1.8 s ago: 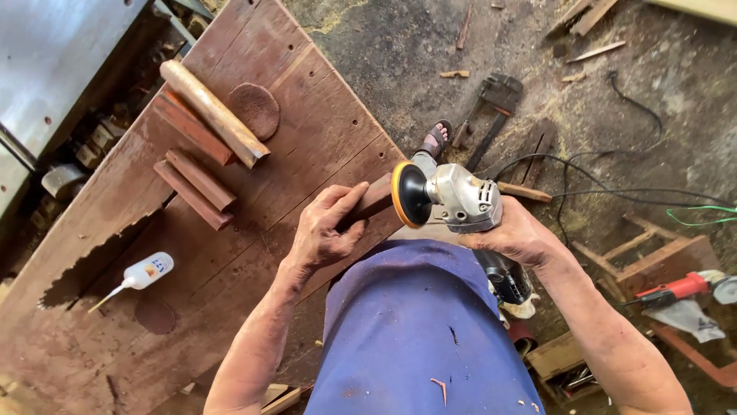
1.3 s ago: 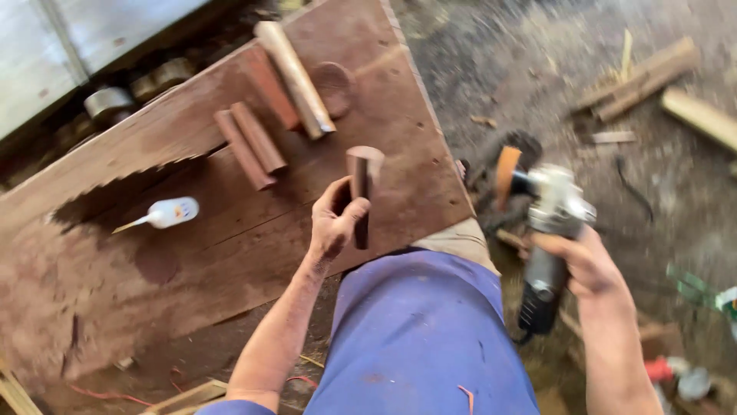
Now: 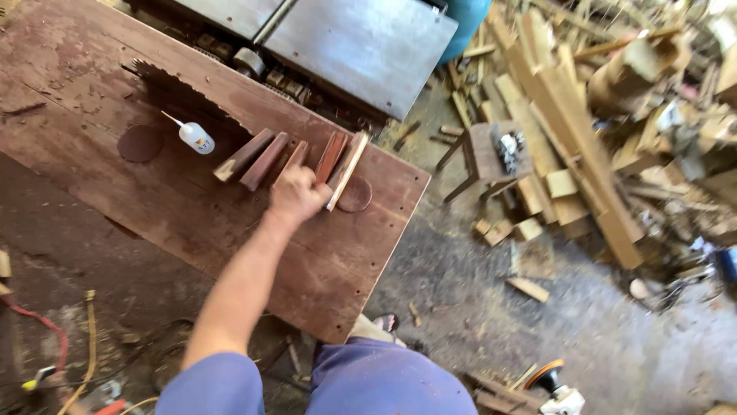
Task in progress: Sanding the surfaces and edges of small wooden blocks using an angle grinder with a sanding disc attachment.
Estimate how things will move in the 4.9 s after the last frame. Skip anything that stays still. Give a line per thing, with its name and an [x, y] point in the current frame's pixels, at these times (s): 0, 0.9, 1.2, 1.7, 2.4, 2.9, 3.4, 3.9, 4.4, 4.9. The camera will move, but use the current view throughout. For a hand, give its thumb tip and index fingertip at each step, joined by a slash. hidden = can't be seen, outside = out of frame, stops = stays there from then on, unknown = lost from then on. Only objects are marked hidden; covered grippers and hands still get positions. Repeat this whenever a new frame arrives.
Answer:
angle grinder with orange sanding disc: hidden [515, 384] [421, 360] [324, 318] [310, 257] [287, 243] [250, 261] [256, 266] [286, 251] [308, 237]
long pale and dark wooden block: [348, 171] [275, 271] [270, 263] [251, 247] [247, 245] [242, 244] [250, 231] [249, 232] [247, 240] [247, 241]
left hand: [320, 190]/[311, 184] [252, 295]/[244, 272] [245, 292]/[237, 265] [230, 273]/[219, 249] [227, 270]/[221, 251] [227, 273]/[220, 249] [225, 266]/[217, 246] [225, 267]/[217, 246] [226, 273]/[221, 247] [225, 275]/[220, 248]

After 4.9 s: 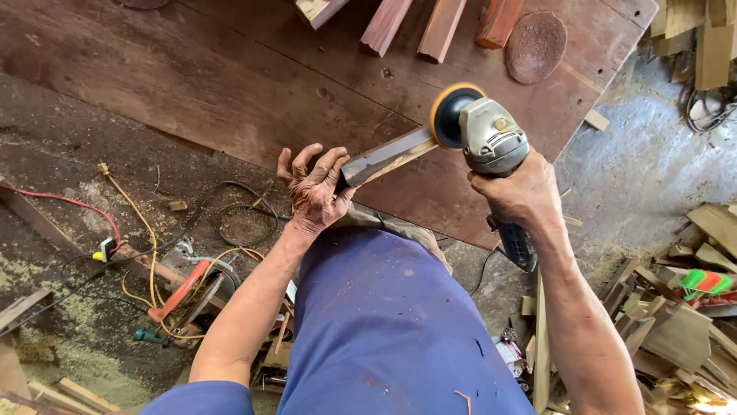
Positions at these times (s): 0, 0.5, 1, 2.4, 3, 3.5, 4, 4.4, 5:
angle grinder with orange sanding disc: [492, 141] [452, 160] [392, 188] [484, 162] [422, 193] [468, 180] [480, 200] [488, 213] [467, 219]
long pale and dark wooden block: [400, 151] [390, 152] [412, 140] [397, 154] [415, 142] [403, 161] [407, 158] [410, 163] [407, 167]
right hand: [468, 180]/[493, 166] [435, 194]/[467, 171] [389, 228]/[421, 196] [466, 197]/[489, 178] [415, 229]/[446, 201] [443, 215]/[474, 195] [450, 236]/[475, 217] [459, 244]/[486, 232] [435, 250]/[464, 228]

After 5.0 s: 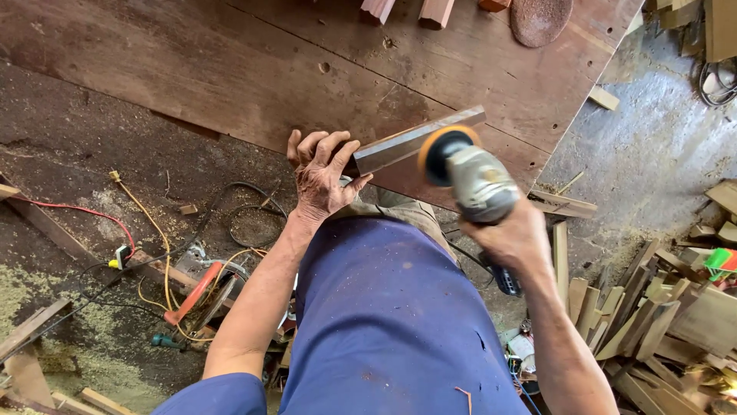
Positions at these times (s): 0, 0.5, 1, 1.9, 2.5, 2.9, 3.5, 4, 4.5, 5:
angle grinder with orange sanding disc: [480, 187] [468, 155] [492, 133] [434, 178] [509, 170] [511, 168] [493, 163] [448, 154] [396, 195] [506, 166]
long pale and dark wooden block: [415, 139] [406, 143] [411, 144] [429, 135] [418, 141] [418, 140] [415, 143] [394, 151] [424, 139] [417, 144]
right hand: [449, 221]/[478, 198] [436, 201]/[469, 173] [469, 171]/[495, 151] [423, 216]/[457, 192] [476, 210]/[504, 194] [479, 211]/[505, 192] [468, 200]/[496, 178] [428, 193]/[459, 167] [403, 231]/[429, 205] [478, 202]/[506, 182]

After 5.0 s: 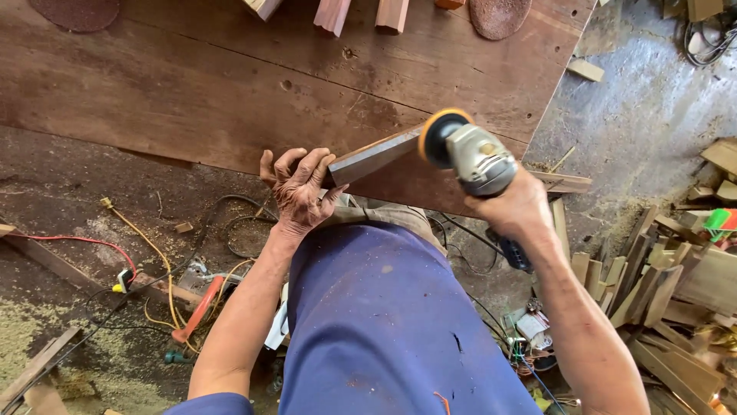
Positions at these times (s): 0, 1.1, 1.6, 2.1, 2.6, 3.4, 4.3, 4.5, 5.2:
angle grinder with orange sanding disc: [480, 163] [419, 193] [465, 169] [387, 190] [407, 205] [372, 206] [507, 183] [418, 198] [534, 197]
long pale and dark wooden block: [389, 150] [401, 162] [393, 164] [408, 158] [413, 158] [408, 158] [401, 162] [404, 161] [408, 166]
left hand: [345, 181]/[333, 156] [349, 188]/[345, 161] [344, 184]/[345, 160] [351, 180]/[341, 161] [345, 183]/[345, 162] [344, 175]/[341, 165] [347, 188]/[341, 163] [347, 187]/[342, 161] [357, 192]/[355, 174]
right hand: [456, 202]/[483, 178] [411, 232]/[440, 208] [439, 205]/[469, 185] [384, 232]/[413, 204] [403, 245]/[430, 218] [386, 245]/[406, 216] [472, 219]/[499, 205] [411, 242]/[444, 217] [496, 230]/[518, 213]

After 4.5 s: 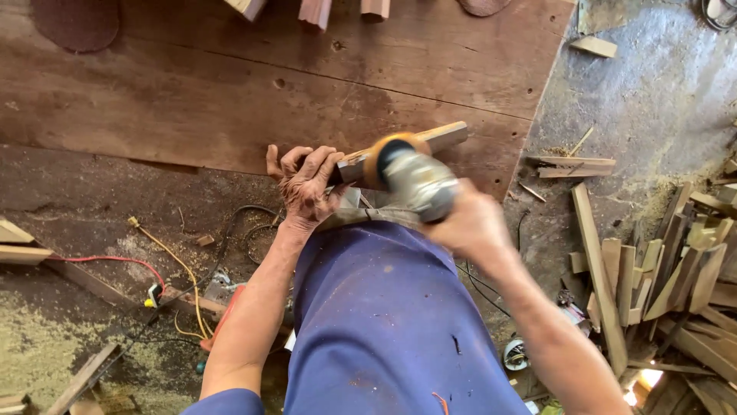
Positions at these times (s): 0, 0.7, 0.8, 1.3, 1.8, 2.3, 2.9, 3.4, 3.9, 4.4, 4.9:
angle grinder with orange sanding disc: [420, 184] [542, 174] [533, 179] [479, 181] [414, 186] [401, 198] [451, 190] [466, 188] [423, 188] [474, 155] [394, 194]
long pale and dark wooden block: [403, 149] [407, 153] [408, 160] [400, 163] [419, 147] [415, 149] [401, 155] [408, 154] [411, 153] [401, 156] [414, 144]
left hand: [349, 180]/[341, 154] [359, 184]/[354, 165] [359, 181]/[357, 173] [360, 183]/[350, 159] [357, 183]/[348, 154] [353, 176]/[348, 159] [366, 180]/[349, 158] [370, 183]/[350, 157] [370, 183]/[350, 156] [362, 180]/[349, 157] [357, 174]/[348, 155]
right hand: [416, 229]/[449, 203] [504, 212]/[527, 193] [496, 214]/[522, 198] [455, 216]/[483, 192] [407, 224]/[439, 200] [403, 235]/[431, 209] [436, 226]/[466, 204] [449, 224]/[478, 203] [422, 230]/[452, 203] [454, 191]/[485, 170] [399, 236]/[427, 207]

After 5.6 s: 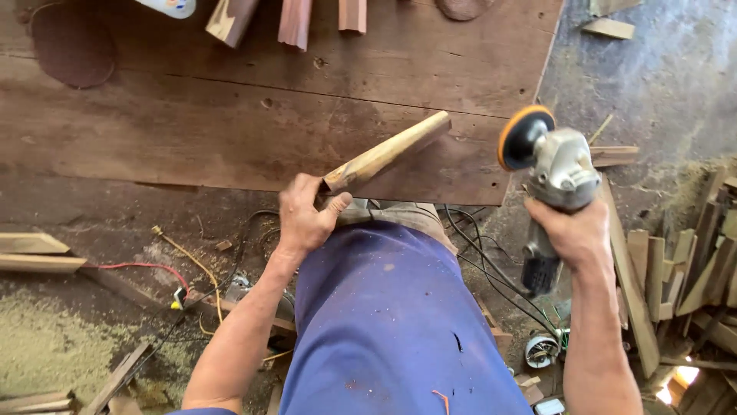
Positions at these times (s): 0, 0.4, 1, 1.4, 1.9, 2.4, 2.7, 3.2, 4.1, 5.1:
angle grinder with orange sanding disc: [562, 173] [533, 190] [425, 180] [428, 160] [470, 145] [472, 115] [460, 118] [420, 145] [464, 152] [416, 178]
long pale and dark wooden block: [386, 153] [377, 148] [371, 140] [368, 144] [374, 143] [373, 146] [373, 145] [363, 153] [374, 150] [371, 153]
left hand: [347, 196]/[330, 183] [317, 173]/[338, 202] [346, 189]/[309, 160] [347, 182]/[320, 163] stops
right hand: [526, 205]/[548, 189] [497, 222]/[519, 206] [418, 222]/[446, 184] [421, 203]/[450, 174] [450, 186]/[478, 162] [459, 163]/[481, 139] [444, 161]/[471, 139] [406, 187]/[438, 155] [443, 197]/[472, 167] [418, 221]/[449, 188]

